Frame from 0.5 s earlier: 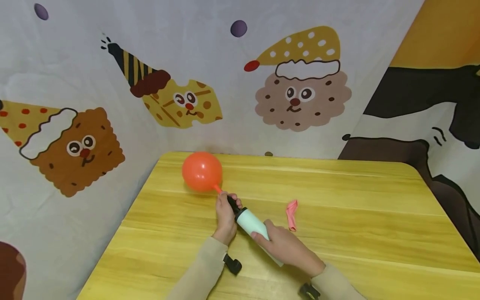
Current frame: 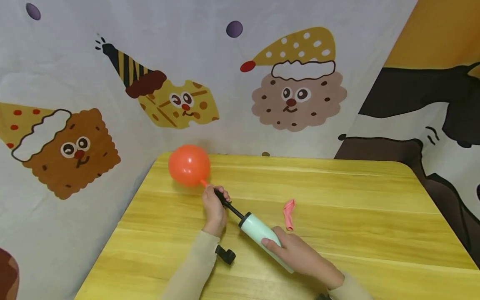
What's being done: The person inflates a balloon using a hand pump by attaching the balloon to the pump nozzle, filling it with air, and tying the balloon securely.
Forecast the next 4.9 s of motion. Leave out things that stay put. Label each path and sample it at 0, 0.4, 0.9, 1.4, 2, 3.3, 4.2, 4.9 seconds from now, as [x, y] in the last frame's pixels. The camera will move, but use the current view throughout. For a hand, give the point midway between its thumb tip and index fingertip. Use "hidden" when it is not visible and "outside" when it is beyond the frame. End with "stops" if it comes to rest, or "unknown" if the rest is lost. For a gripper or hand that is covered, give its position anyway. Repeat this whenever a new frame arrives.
inflated orange balloon: [189, 166] [189, 166] [199, 171] [183, 166] [200, 171] [197, 173] [189, 168] [201, 170]
left hand: [216, 187] [215, 186] [225, 189] [212, 181] [223, 190] [226, 195] [218, 185] [226, 190]
right hand: [267, 240] [272, 243] [258, 231] [268, 239] [259, 233] [260, 238] [275, 242] [260, 232]

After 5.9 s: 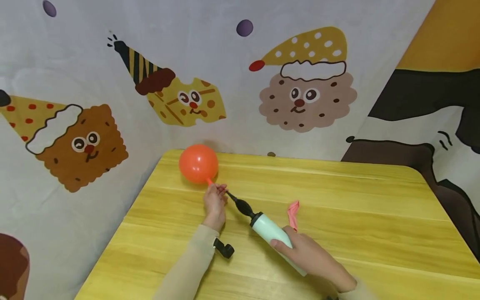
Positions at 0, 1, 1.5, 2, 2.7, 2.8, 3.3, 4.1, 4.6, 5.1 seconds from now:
inflated orange balloon: [199, 164] [230, 152] [235, 161] [257, 163] [270, 167] [270, 167] [269, 164] [266, 159] [245, 180] [235, 192]
mint green hand pump: [269, 231] [359, 198] [358, 199] stops
left hand: [219, 185] [228, 186] [236, 191] [251, 197] [264, 203] [264, 204] [266, 208] [273, 218] [273, 198] [264, 201]
right hand: [277, 239] [368, 209] [352, 196] [284, 188] [261, 193] [260, 194] [262, 189] [265, 186] [268, 204] [264, 208]

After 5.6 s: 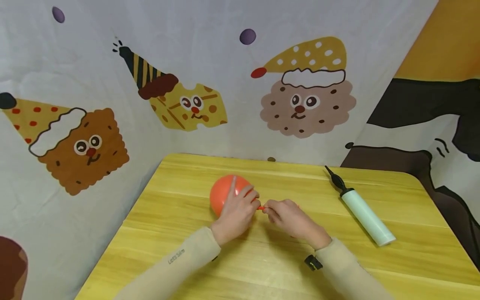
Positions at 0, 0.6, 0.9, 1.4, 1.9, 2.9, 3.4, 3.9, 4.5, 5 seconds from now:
inflated orange balloon: [230, 196] [238, 195] [239, 196] [231, 190] [233, 194] [251, 205] [263, 226] [255, 230] [251, 193] [249, 198]
left hand: [255, 208] [265, 209] [270, 214] [260, 200] [265, 203] [278, 215] [265, 193] [262, 185] [270, 196] [270, 197]
right hand: [267, 216] [272, 215] [275, 213] [286, 209] [280, 206] [289, 188] [277, 188] [270, 201] [269, 205] [272, 207]

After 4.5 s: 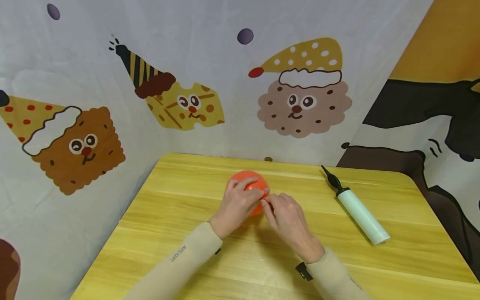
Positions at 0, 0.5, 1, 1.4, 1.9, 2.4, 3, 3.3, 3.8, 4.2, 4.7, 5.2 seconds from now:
inflated orange balloon: [248, 193] [247, 198] [253, 219] [251, 232] [251, 236] [251, 239] [254, 237] [257, 238] [257, 241] [262, 228] stops
left hand: [267, 195] [267, 197] [265, 200] [264, 206] [263, 207] [262, 208] [265, 207] [269, 202] [273, 203] [272, 194] [269, 191] [266, 188]
right hand: [266, 205] [269, 206] [268, 193] [264, 202] [264, 206] [264, 208] [267, 207] [274, 206] [282, 210] [279, 196] [277, 191] [275, 191]

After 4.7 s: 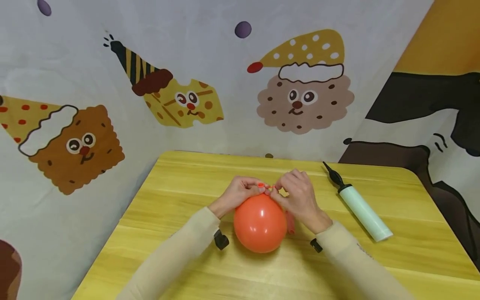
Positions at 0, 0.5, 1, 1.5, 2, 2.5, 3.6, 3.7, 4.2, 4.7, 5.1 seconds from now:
inflated orange balloon: [260, 223] [261, 227] [256, 230] [251, 243] [260, 232] [255, 228] [248, 197] [234, 192] [173, 167] [171, 172] [180, 150]
left hand: [269, 189] [266, 186] [268, 192] [273, 202] [269, 190] [264, 190] [235, 187] [225, 183] [172, 156] [169, 157] [199, 164]
right hand: [278, 189] [275, 189] [274, 193] [273, 201] [276, 199] [265, 200] [268, 195] [273, 194] [301, 188] [309, 191] [326, 190]

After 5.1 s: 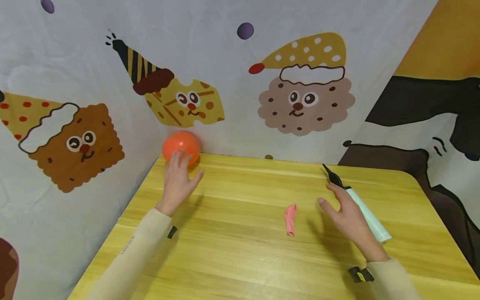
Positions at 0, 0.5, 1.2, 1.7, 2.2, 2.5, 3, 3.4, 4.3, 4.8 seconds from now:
mint green hand pump: [357, 204] [357, 204] [357, 204] [358, 206] [356, 206] [355, 205] [326, 216] [307, 230] [303, 231] [301, 230]
uninflated pink balloon: [289, 219] [289, 219] [294, 217] [289, 210] [272, 209] [263, 200] [252, 190] [249, 188] [251, 191] [253, 192]
left hand: [199, 164] [274, 207] [293, 228] [285, 218] [276, 203] [262, 194] [251, 185] [248, 183] [251, 185] [253, 187]
right hand: [326, 192] [359, 199] [365, 205] [360, 207] [360, 211] [358, 211] [329, 217] [309, 233] [304, 234] [301, 233]

